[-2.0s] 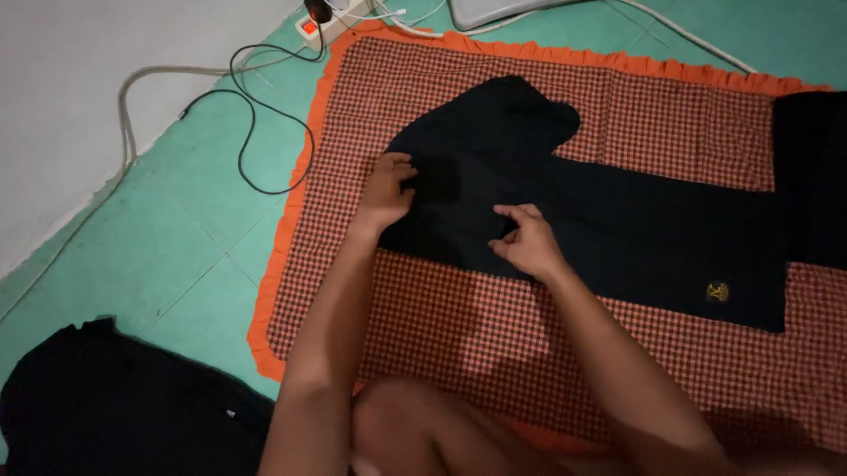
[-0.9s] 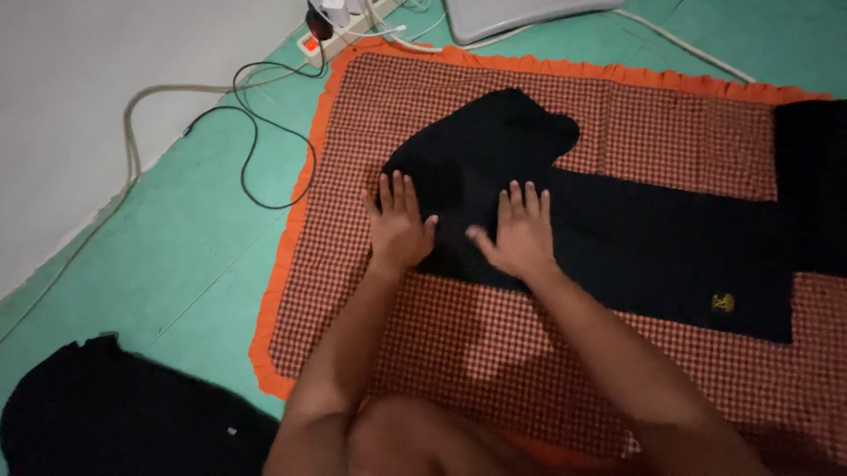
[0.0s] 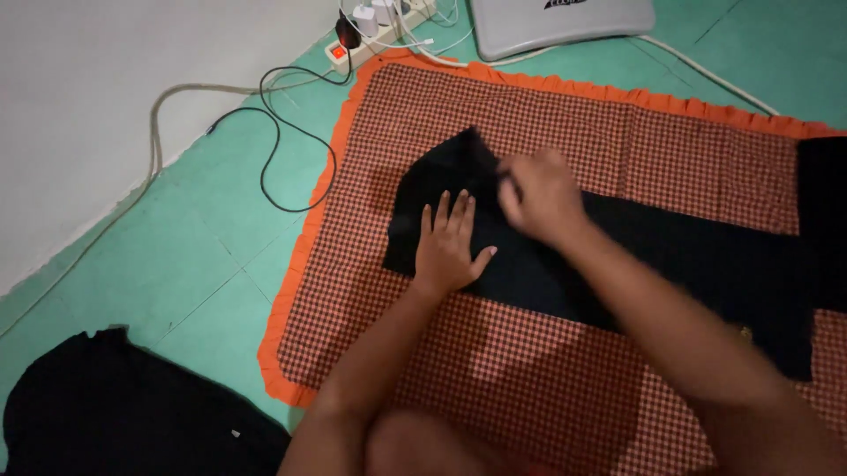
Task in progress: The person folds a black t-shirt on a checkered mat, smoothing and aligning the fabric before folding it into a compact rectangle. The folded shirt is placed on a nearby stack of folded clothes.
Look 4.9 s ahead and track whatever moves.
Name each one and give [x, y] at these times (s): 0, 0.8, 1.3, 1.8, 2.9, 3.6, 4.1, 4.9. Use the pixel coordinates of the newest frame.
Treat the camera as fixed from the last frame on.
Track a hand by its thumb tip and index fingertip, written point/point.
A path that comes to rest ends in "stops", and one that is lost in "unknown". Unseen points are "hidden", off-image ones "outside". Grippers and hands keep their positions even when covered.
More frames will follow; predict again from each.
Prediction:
left hand: [495, 249]/[471, 198] [437, 237]/[434, 211] [418, 193]/[421, 192] [415, 171]/[419, 159] [403, 166]/[402, 158] [430, 314]/[418, 306] [404, 321]/[402, 316] [430, 316]/[416, 324]
right hand: [506, 182]/[501, 169] [485, 280]/[478, 273] [478, 322]/[472, 304] [457, 316]/[458, 309] [442, 338]/[452, 325] [484, 320]/[512, 300] [488, 305]/[494, 302] [496, 288]/[495, 276]

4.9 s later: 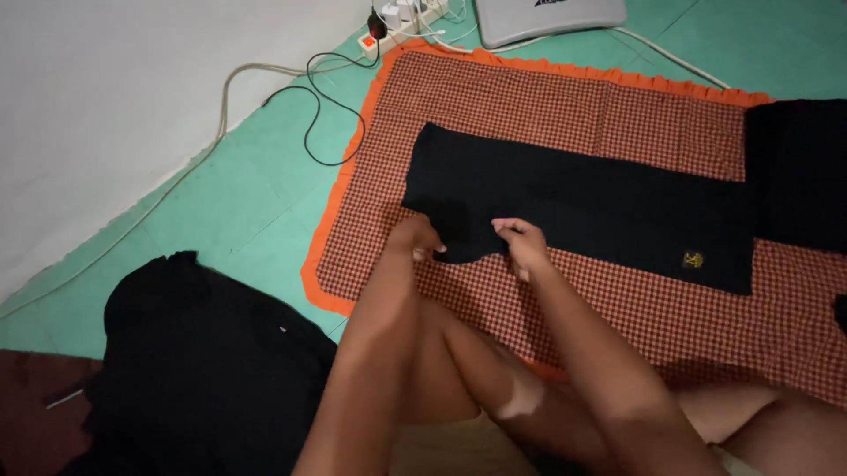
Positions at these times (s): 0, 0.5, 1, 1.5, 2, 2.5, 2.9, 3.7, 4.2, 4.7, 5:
black t-shirt with yellow label: [569, 204] [572, 206] [568, 205] [568, 205] [567, 204] [564, 200] [556, 197] [547, 193] [547, 193] [547, 192] [554, 192]
left hand: [441, 251]/[430, 257] [439, 258]/[423, 260] [434, 258]/[424, 260] [434, 259]/[425, 259] [426, 200]/[425, 203] [423, 144]/[425, 134] [419, 143]/[424, 132] [417, 143]/[426, 128] [413, 138]/[423, 130] [425, 142]/[433, 126] [432, 149]/[431, 121]
right hand: [494, 226]/[494, 218] [500, 238]/[500, 237] [504, 255]/[505, 240] [489, 259]/[495, 248] [466, 272]/[467, 258] [465, 272]/[467, 264] [463, 273]/[467, 258] [432, 263]/[433, 253] [434, 262]/[434, 255] [434, 261]/[436, 257] [436, 260]/[438, 265]

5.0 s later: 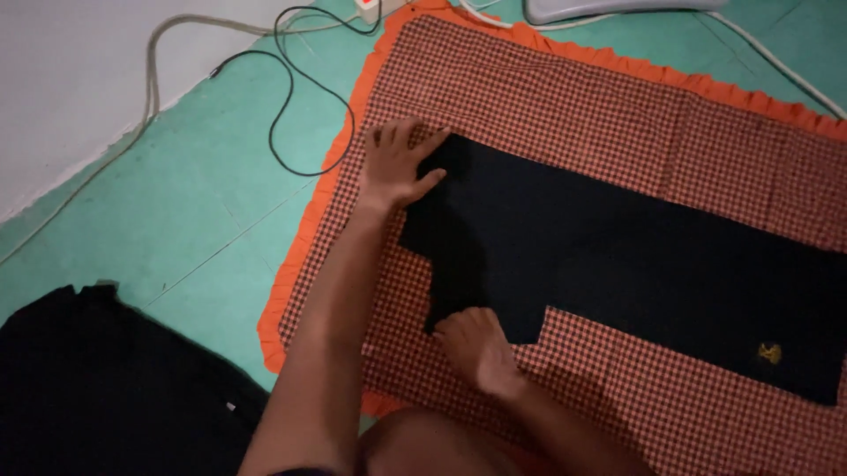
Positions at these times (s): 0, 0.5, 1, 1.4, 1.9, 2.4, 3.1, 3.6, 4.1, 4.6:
black t-shirt with yellow label: [611, 259] [615, 261] [623, 263] [633, 261] [633, 260] [640, 263] [638, 263] [640, 262] [658, 268] [654, 267]
left hand: [444, 170]/[446, 128] [446, 164]/[448, 134] [460, 177]/[461, 142] [564, 255]/[577, 233] [570, 256]/[585, 236] [582, 253]/[595, 239] [589, 261]/[599, 254] [592, 263]/[596, 257] [645, 274]/[642, 262] [702, 274]/[713, 226]
right hand: [437, 328]/[439, 334] [434, 334]/[441, 338] [531, 307]/[543, 281] [814, 350]/[831, 321] [827, 332]/[828, 319] [842, 347]/[839, 333] [836, 345]/[841, 336] [834, 352]/[835, 343] [825, 318]/[844, 299] [694, 288]/[756, 233]

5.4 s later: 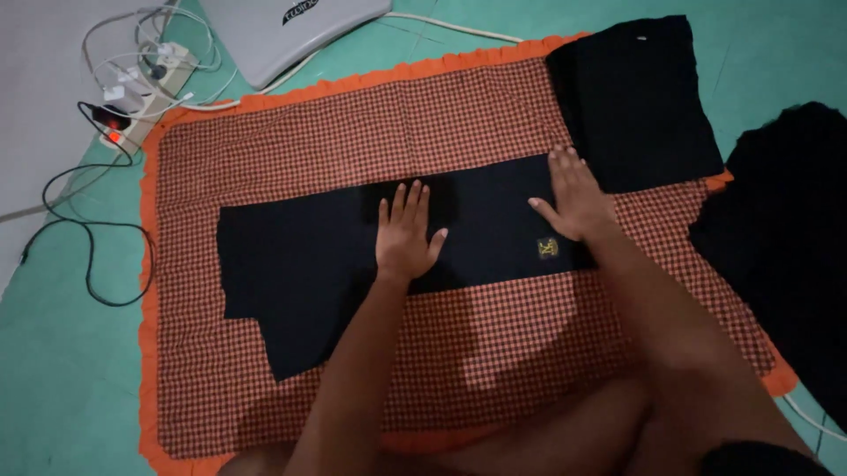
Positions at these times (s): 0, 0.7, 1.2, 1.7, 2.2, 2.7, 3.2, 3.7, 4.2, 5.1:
black t-shirt with yellow label: [405, 239] [412, 237] [411, 238] [405, 240] [400, 241] [402, 241] [402, 239] [407, 241] [398, 250] [388, 255]
left hand: [445, 228]/[426, 188] [448, 236]/[426, 183] [299, 229]/[249, 204] [299, 233]/[237, 207] [301, 234]/[237, 206] [303, 234]/[239, 205] [299, 230]/[236, 203] [286, 259]/[255, 224] [295, 349]/[262, 301] [287, 337]/[239, 302]
right hand: [529, 201]/[550, 153] [486, 219]/[517, 162] [493, 226]/[530, 165] [343, 238]/[345, 187] [422, 252]/[444, 175] [472, 216]/[483, 165] [524, 202]/[554, 153] [425, 262]/[420, 235] [348, 346]/[357, 332] [325, 362]/[334, 283]

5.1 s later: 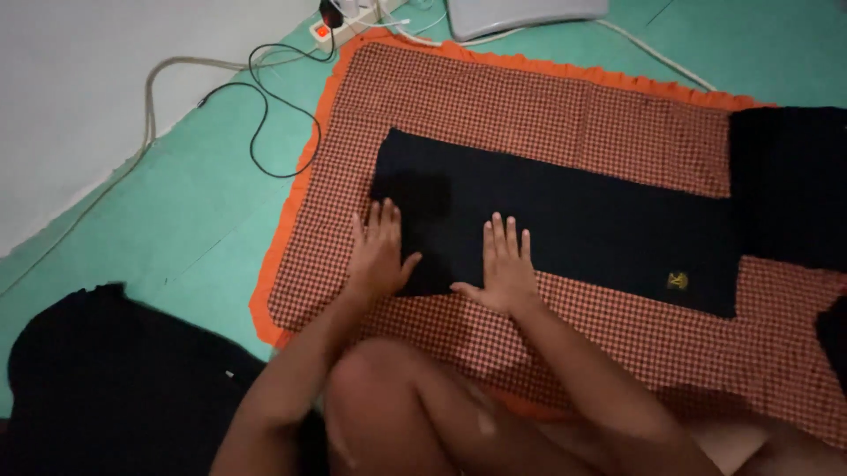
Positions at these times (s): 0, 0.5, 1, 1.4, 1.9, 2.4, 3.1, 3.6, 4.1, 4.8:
black t-shirt with yellow label: [548, 219] [549, 219] [553, 223] [549, 218] [549, 218] [548, 217] [550, 216] [553, 217] [558, 219] [580, 222]
left hand: [420, 257]/[395, 209] [426, 302]/[414, 255] [401, 289]/[408, 277] [403, 240]/[405, 236] [413, 155]/[406, 153] [421, 145]/[413, 146] [441, 176]/[406, 137] [508, 213]/[514, 183] [602, 262]/[611, 225] [710, 279]/[711, 229]
right hand: [452, 290]/[487, 225] [442, 310]/[459, 252] [476, 283]/[468, 268] [486, 242]/[474, 233] [489, 170]/[486, 163] [464, 185]/[475, 165] [445, 218]/[480, 169] [583, 275]/[580, 255] [712, 271]/[716, 264] [717, 253]/[728, 262]

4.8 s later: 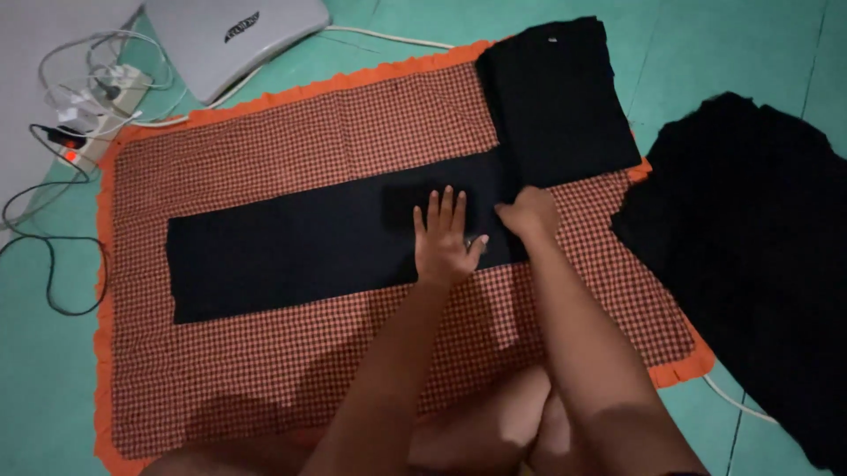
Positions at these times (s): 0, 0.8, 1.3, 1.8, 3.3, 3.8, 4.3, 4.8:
black t-shirt with yellow label: [357, 235] [355, 238] [330, 239] [326, 237] [320, 245] [318, 248] [313, 248] [307, 249]
left hand: [488, 238]/[462, 194] [467, 241]/[461, 193] [426, 203]/[438, 194] [417, 186]/[410, 196] [427, 225]/[411, 187] [429, 226]/[409, 185] [423, 220]/[414, 186] [424, 225]/[423, 202]
right hand: [497, 206]/[520, 205] [478, 220]/[474, 167] [445, 235]/[438, 177] [437, 201]/[427, 171] [449, 210]/[466, 173] [445, 192]/[446, 157] [457, 286]/[436, 243] [454, 228]/[441, 217]

